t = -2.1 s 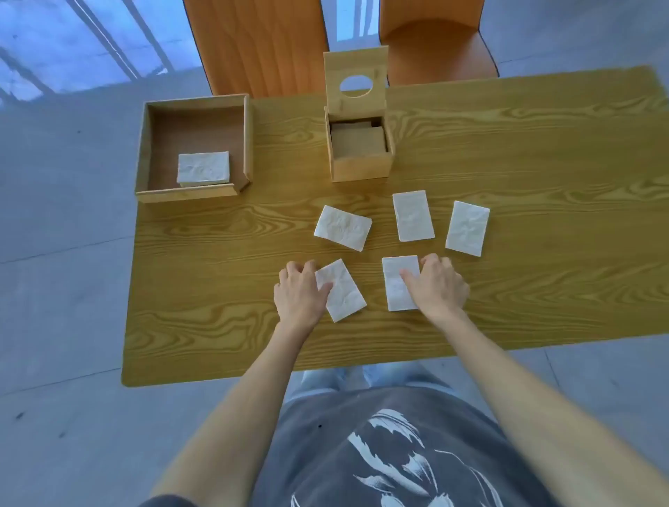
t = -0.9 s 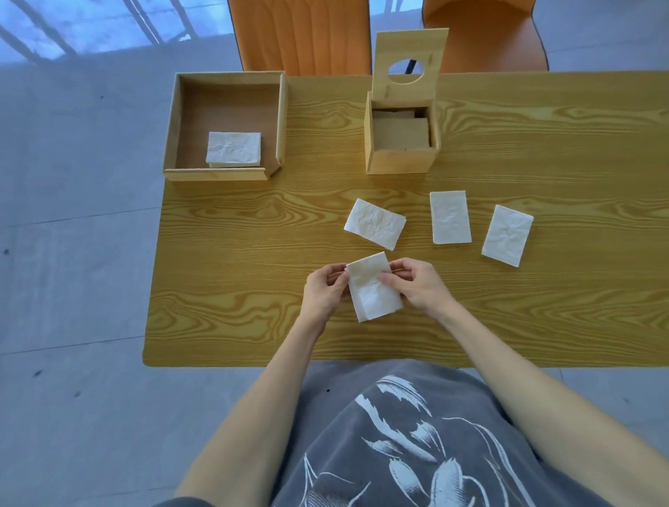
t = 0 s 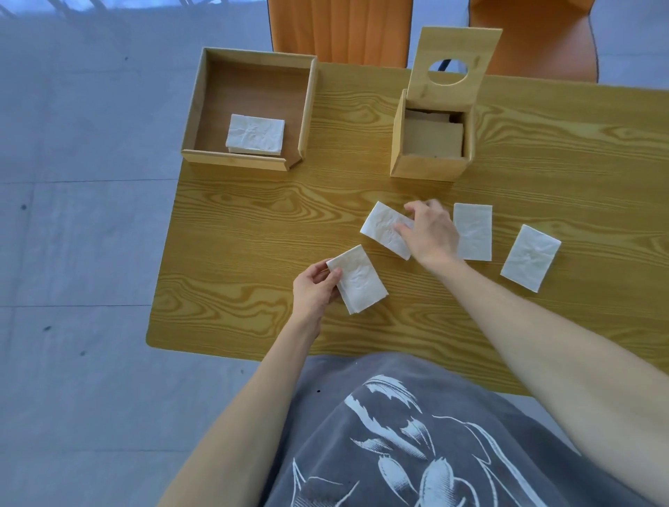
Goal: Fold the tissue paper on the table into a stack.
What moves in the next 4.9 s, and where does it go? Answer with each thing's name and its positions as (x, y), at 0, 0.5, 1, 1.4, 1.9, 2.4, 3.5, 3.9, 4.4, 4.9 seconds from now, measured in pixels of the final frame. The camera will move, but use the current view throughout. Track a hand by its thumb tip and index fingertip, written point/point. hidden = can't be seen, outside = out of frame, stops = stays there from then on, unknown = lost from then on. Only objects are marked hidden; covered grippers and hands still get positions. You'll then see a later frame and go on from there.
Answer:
white folded tissue: (356, 280) (354, 279) (354, 281) (354, 280) (364, 274) (402, 261) (392, 275) (395, 276) (413, 270) (441, 271)
white folded tissue: (388, 229) (393, 241) (405, 247) (359, 273) (366, 272) (401, 261) (391, 274) hidden hidden hidden
white folded tissue: (474, 232) (474, 232) (474, 232) (474, 232) (474, 232) (474, 232) (432, 262) (401, 275) (415, 270) (443, 271)
left hand: (340, 272)/(336, 263) (335, 271)/(331, 266) (331, 272)/(335, 267) (332, 271)/(338, 266) (357, 271)/(348, 259) (386, 252)/(380, 246) (378, 265)/(376, 259) (378, 264)/(378, 260) (406, 268)/(393, 252) (432, 268)/(420, 252)
right hand: (396, 221)/(409, 205) (398, 236)/(410, 218) (415, 242)/(416, 241) (368, 267)/(367, 264) (373, 263)/(382, 259) (480, 232)/(499, 226) (441, 262)/(438, 261) (411, 271)/(410, 271) (442, 259)/(447, 257) (542, 258)/(553, 269)

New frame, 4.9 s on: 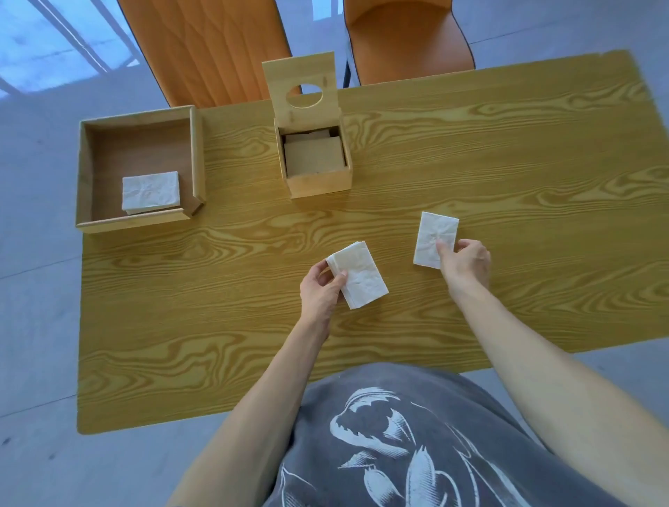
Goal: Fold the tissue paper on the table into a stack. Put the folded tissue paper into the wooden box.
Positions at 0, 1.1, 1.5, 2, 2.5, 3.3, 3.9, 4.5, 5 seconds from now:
white folded tissue: (358, 275) (334, 291) (326, 293) (315, 286) (311, 289) (309, 192) (313, 147) stops
white folded tissue: (436, 240) (339, 287) (328, 292) (316, 286) (311, 289) (310, 192) (313, 147) stops
left hand: (346, 275)/(334, 262) (314, 290)/(308, 281) (305, 283)/(305, 279) (302, 295)/(304, 274) (293, 305)/(300, 282) (284, 183)/(281, 178) (286, 125)/(283, 128) (271, 138)/(272, 139) (137, 179)/(143, 178)
right hand: (442, 239)/(459, 245) (346, 289)/(351, 276) (332, 295)/(340, 282) (321, 301)/(321, 279) (327, 294)/(324, 279) (326, 187)/(329, 172) (328, 131)/(336, 123) (331, 140)/(340, 121) (186, 153)/(202, 166)

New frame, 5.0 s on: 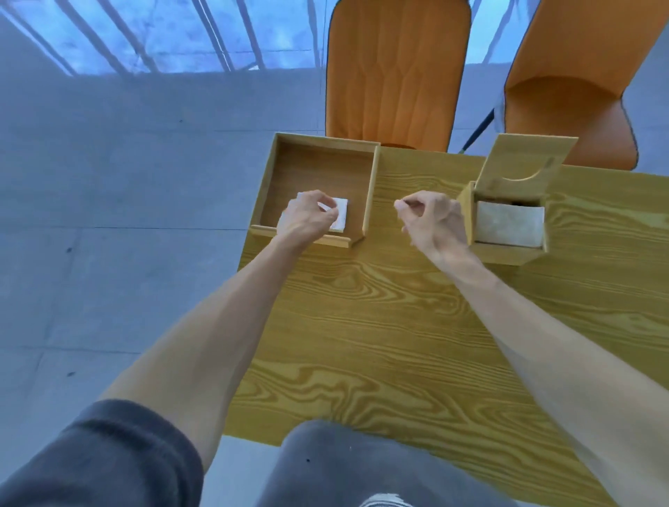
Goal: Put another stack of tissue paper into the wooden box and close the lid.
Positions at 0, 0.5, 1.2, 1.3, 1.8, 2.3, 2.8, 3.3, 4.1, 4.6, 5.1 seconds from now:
stack of white tissues: (327, 214) (317, 211) (324, 212) (323, 211) (325, 216) (362, 214) (480, 221) (501, 221) (498, 227) stops
wooden box lid with oval hole: (523, 168) (523, 168) (523, 168) (523, 168) (523, 168) (523, 168) (523, 168) (523, 168) (522, 171) (530, 194) (522, 209)
left hand: (338, 207)/(336, 204) (299, 196)/(288, 187) (303, 200)/(303, 196) (301, 203)/(304, 198) (301, 214)/(306, 207) (338, 207)/(336, 197) (462, 207)/(456, 203) (491, 201)/(480, 201) (482, 212)/(486, 169) (487, 183)/(482, 188) (495, 213)/(477, 202)
right hand: (398, 199)/(398, 211) (326, 208)/(324, 202) (332, 211)/(335, 175) (331, 214)/(329, 195) (336, 208)/(333, 204) (382, 210)/(384, 201) (519, 220)/(518, 227) (547, 207)/(548, 208) (542, 221)/(562, 168) (597, 177)/(555, 193) (555, 223)/(560, 209)

